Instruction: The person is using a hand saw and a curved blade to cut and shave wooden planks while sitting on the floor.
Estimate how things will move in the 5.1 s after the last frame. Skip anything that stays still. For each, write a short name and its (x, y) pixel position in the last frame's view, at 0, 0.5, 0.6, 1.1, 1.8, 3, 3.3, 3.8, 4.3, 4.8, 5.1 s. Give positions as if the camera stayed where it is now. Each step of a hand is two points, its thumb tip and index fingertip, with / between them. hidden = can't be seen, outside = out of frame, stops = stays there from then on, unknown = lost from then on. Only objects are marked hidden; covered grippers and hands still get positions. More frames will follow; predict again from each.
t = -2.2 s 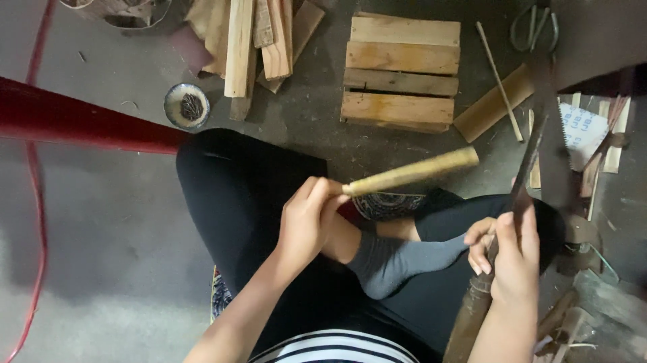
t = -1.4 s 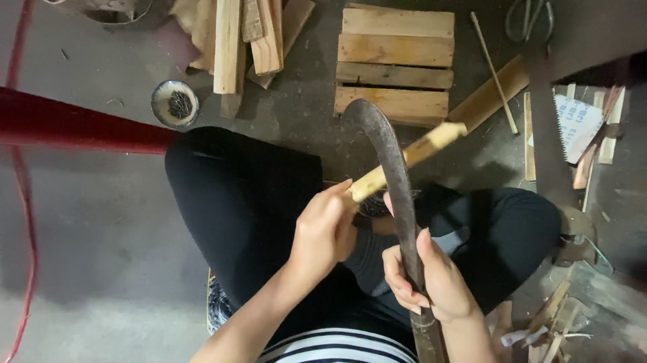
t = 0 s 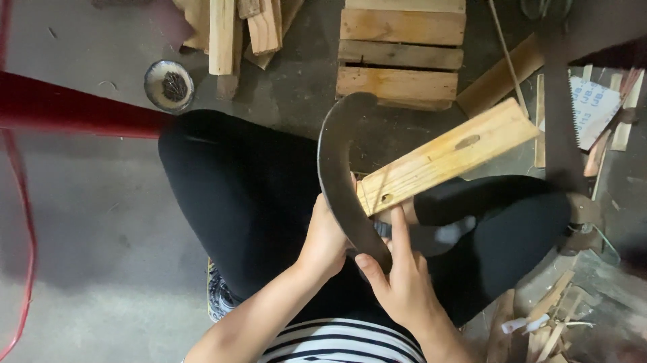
pale wooden plank with knots: (445, 157) (445, 159) (449, 161) (460, 174) (446, 174) (451, 177) (461, 199) (473, 218) (445, 164) (400, 150) (417, 146)
curved blade with wooden handle: (344, 202) (338, 201) (336, 201) (330, 206) (325, 205) (323, 205) (322, 222) (323, 224) (331, 204) (407, 179) (356, 187)
left hand: (352, 199)/(359, 190) (345, 196)/(353, 191) (343, 195)/(351, 190) (337, 188)/(345, 186) (333, 185)/(343, 188) (334, 184)/(344, 194) (333, 184)/(343, 197) (341, 186)/(351, 202) (346, 183)/(355, 203) (343, 178)/(360, 203) (353, 181)/(369, 202)
right hand: (362, 254)/(394, 203) (358, 252)/(387, 202) (355, 253)/(385, 203) (355, 259)/(388, 210) (350, 258)/(373, 213) (350, 262)/(377, 211) (352, 272)/(376, 229) (354, 277)/(377, 233) (354, 250)/(387, 211) (412, 230)/(417, 184) (375, 241)/(385, 194)

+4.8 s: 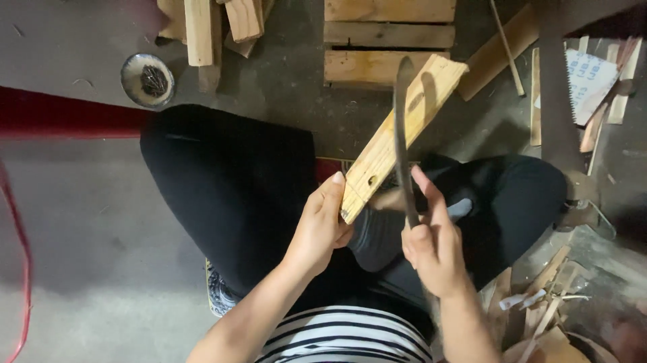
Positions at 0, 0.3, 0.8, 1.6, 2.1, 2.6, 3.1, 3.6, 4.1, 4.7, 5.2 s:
pale wooden plank with knots: (394, 141) (412, 137) (404, 139) (344, 136) (393, 155) (397, 169) (357, 187) (353, 196) (359, 211) (357, 209) (365, 186)
curved blade with wooden handle: (403, 171) (350, 183) (346, 183) (391, 166) (488, 148) (529, 161) (381, 179) (386, 180) (381, 189) (377, 185) (538, 171)
left hand: (337, 173)/(355, 199) (347, 176)/(365, 197) (341, 182)/(352, 205) (352, 182)/(381, 188) (387, 188)/(389, 176) (401, 183)/(397, 158) (364, 208)/(361, 200) (360, 211)/(359, 188) (365, 218)/(361, 210) (358, 207)/(358, 197) (368, 198)/(359, 182)
right hand: (410, 225)/(413, 175) (372, 239)/(381, 188) (367, 235)/(396, 188) (372, 218)/(383, 200) (448, 189)/(455, 189) (491, 196)/(494, 165) (403, 241)/(463, 171) (409, 240)/(450, 166) (408, 255)/(450, 183) (403, 250)/(448, 179) (517, 243)/(549, 165)

